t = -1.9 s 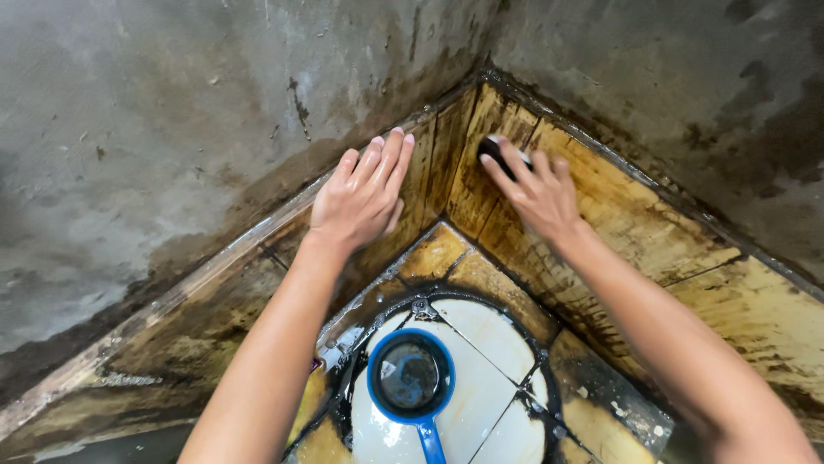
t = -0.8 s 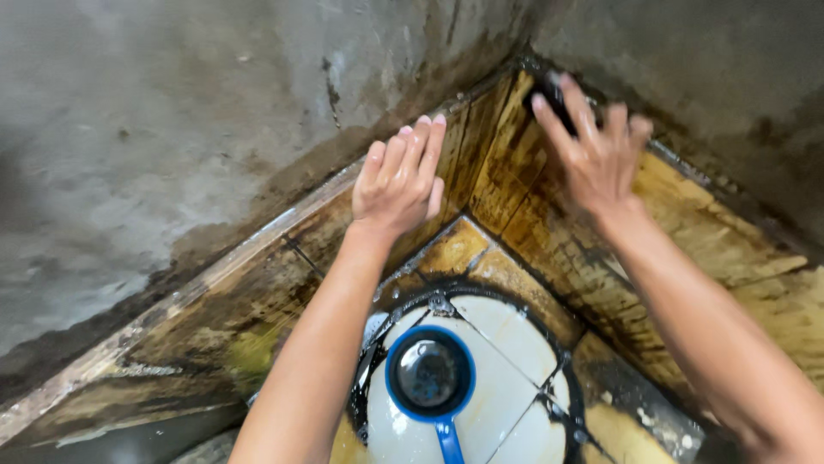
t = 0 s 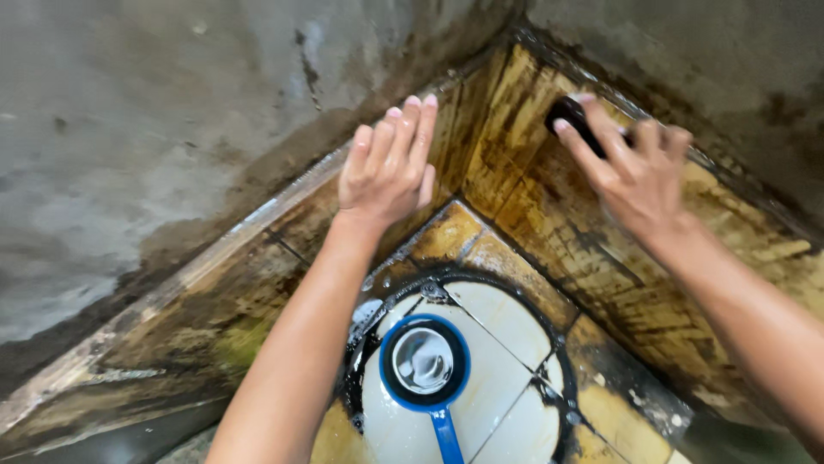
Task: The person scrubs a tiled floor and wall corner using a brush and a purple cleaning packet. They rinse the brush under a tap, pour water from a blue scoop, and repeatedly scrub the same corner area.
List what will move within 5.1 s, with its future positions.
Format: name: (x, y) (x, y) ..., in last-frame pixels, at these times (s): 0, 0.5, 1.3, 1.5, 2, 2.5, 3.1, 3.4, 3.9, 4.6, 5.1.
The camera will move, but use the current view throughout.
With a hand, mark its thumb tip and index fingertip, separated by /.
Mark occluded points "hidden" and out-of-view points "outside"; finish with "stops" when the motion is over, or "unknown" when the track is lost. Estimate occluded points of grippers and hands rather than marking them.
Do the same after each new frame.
black scrub brush with white and yellow bristles: (582, 128) (584, 133) (609, 163) (598, 160) (602, 149) (617, 156) (604, 157) (539, 98) (543, 118) (532, 116) (579, 179)
left hand: (421, 157)/(423, 96) (422, 163)/(427, 101) (422, 173)/(428, 117) (432, 183)/(441, 128) (417, 169)/(423, 112) (424, 164)/(429, 105) stops
right hand: (595, 138)/(562, 122) (601, 152)/(561, 132) (622, 184)/(592, 169) (594, 170)/(570, 154) (613, 158)/(573, 141) (627, 168)/(598, 159) (609, 170)/(581, 153) (560, 117)/(523, 102) (552, 135)/(530, 122) (547, 138)/(519, 121) (579, 189)/(558, 177)

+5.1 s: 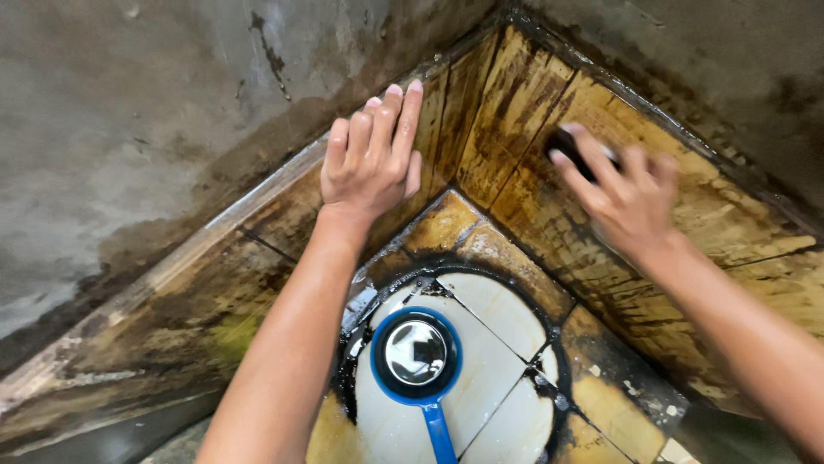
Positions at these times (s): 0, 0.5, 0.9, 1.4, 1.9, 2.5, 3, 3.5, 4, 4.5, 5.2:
black scrub brush with white and yellow bristles: (581, 155) (596, 177) (539, 81) (532, 140) (490, 155) (565, 200) (615, 205) (626, 228) (657, 252) (654, 269) (757, 256)
right hand: (581, 166)/(557, 153) (603, 188)/(572, 175) (548, 104)/(535, 94) (528, 146)/(511, 138) (504, 171)/(484, 156) (563, 211)/(551, 201) (599, 207)/(592, 193) (610, 230)/(601, 217) (643, 246)/(635, 226) (653, 266)/(630, 247) (737, 290)/(736, 249)

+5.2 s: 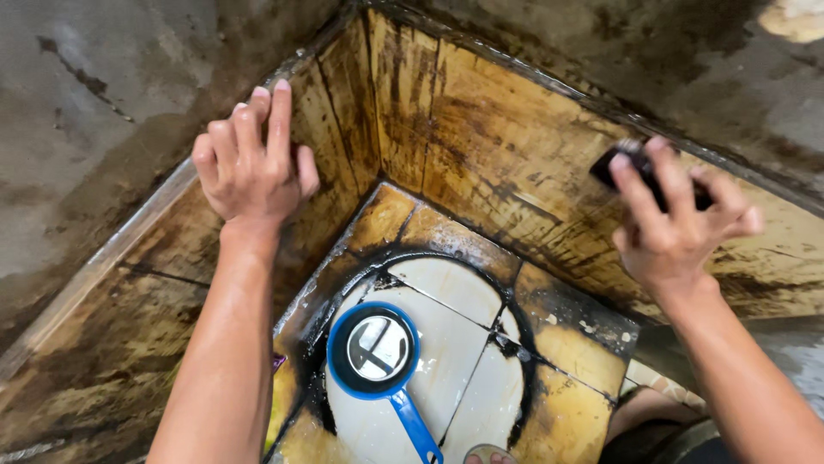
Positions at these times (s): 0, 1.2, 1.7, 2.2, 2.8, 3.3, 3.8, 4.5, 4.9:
black scrub brush with white and yellow bristles: (648, 177) (676, 245) (680, 236) (638, 246) (566, 278) (549, 281) (466, 315) (367, 340) (363, 340)
blue plastic water scoop: (373, 351) (373, 351) (373, 351) (373, 351) (373, 351) (373, 351) (373, 351) (387, 331) (425, 291)
left hand: (288, 145)/(275, 89) (599, 221)/(655, 133) (597, 239)/(629, 153) (551, 306)/(543, 266) (577, 321)/(544, 256) (546, 320)/(525, 273) (477, 335)/(445, 305) (381, 346)/(352, 331) (376, 347)/(348, 332)
right hand: (643, 213)/(625, 175) (672, 257)/(663, 219) (675, 260)/(666, 222) (623, 257)/(657, 223) (596, 274)/(551, 242) (554, 283)/(546, 231) (494, 306)/(470, 283) (433, 388)/(424, 370) (477, 341)/(473, 337)

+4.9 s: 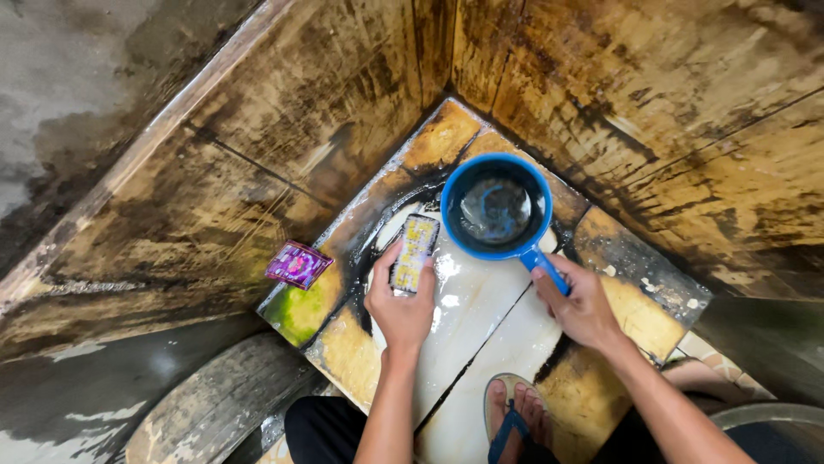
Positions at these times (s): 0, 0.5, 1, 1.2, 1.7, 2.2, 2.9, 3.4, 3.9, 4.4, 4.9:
black scrub brush with white and yellow bristles: (415, 254) (431, 252) (446, 250) (446, 251) (456, 254) (455, 254) (500, 238) (758, 193) (763, 137) outside (807, 118)
blue plastic water scoop: (496, 208) (509, 185) (504, 190) (504, 188) (503, 188) (528, 179) (490, 244) stops
left hand: (427, 263)/(400, 244) (444, 260)/(419, 239) (458, 258)/(434, 238) (461, 258)/(436, 238) (468, 263)/(445, 242) (467, 262)/(442, 241) (515, 249)/(488, 219) (664, 240)/(646, 176) (608, 226)/(602, 193) (588, 250)/(589, 230) (565, 285)/(565, 264)
right hand: (533, 273)/(525, 271) (556, 261)/(561, 245) (561, 267)/(566, 242) (563, 268)/(569, 242) (563, 268)/(570, 241) (583, 255)/(573, 244) (555, 263)/(539, 250) (776, 228)/(787, 165) (730, 126)/(724, 96) (781, 128)/(765, 114) (779, 135)/(758, 107)

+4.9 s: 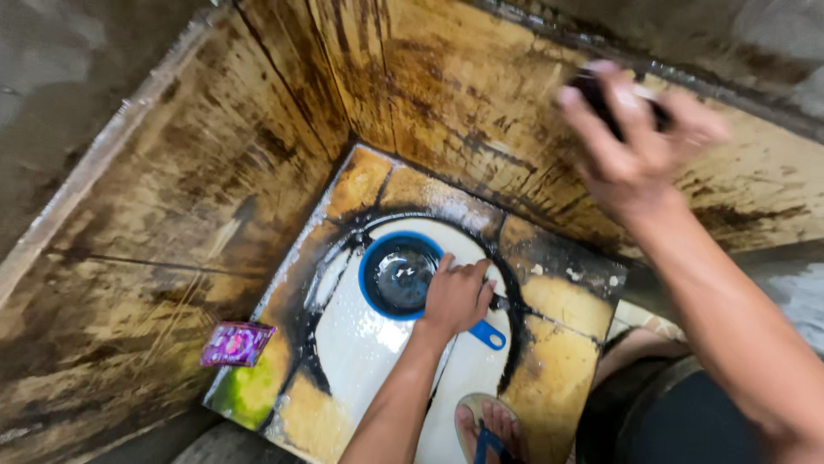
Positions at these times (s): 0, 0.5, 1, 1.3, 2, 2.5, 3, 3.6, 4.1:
black scrub brush with white and yellow bristles: (618, 101) (617, 112) (619, 110) (547, 169) (549, 182) (509, 136) (625, 136) (689, 129) (738, 157)
left hand: (492, 282)/(489, 262) (480, 298)/(482, 268) (467, 300)/(475, 267) (466, 299)/(474, 267) (463, 299)/(474, 268) (464, 303)/(475, 274) stops
right hand: (604, 118)/(580, 100) (586, 115)/(572, 99) (592, 120)/(576, 107) (543, 175)/(516, 164) (545, 194)/(514, 177) (491, 145)/(465, 134) (605, 135)/(578, 128) (657, 146)/(639, 127) (699, 172)/(688, 149)

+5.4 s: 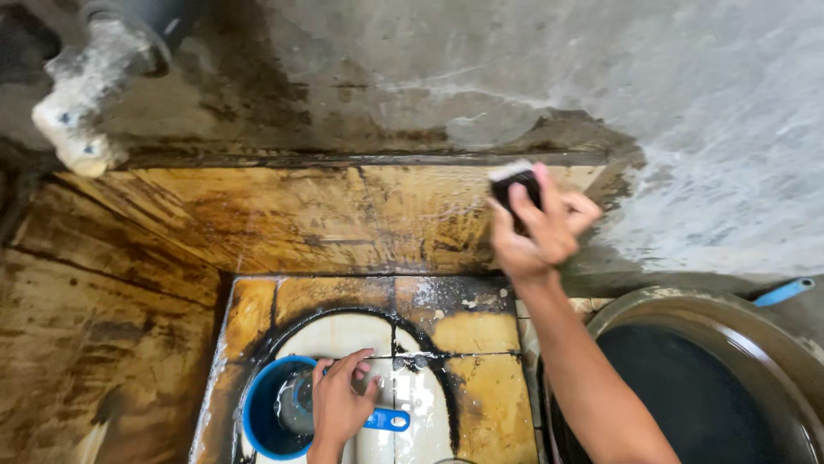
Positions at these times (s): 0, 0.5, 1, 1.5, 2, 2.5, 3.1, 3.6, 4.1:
black scrub brush with white and yellow bristles: (518, 193) (515, 189) (530, 195) (503, 190) (502, 194) (490, 203) (538, 214) (553, 223) (550, 215)
left hand: (377, 383)/(372, 352) (374, 386)/(370, 357) (381, 387)/(377, 357) (445, 229)/(442, 173) (442, 217)/(449, 166) (455, 212)/(461, 164) (444, 213)/(449, 165) stops
right hand: (499, 194)/(514, 188) (493, 196)/(509, 189) (510, 208)/(522, 197) (484, 201)/(498, 194) (483, 201)/(501, 194) (484, 210)/(492, 200) (532, 213)/(537, 208) (551, 230)/(542, 221) (546, 235)/(542, 217)

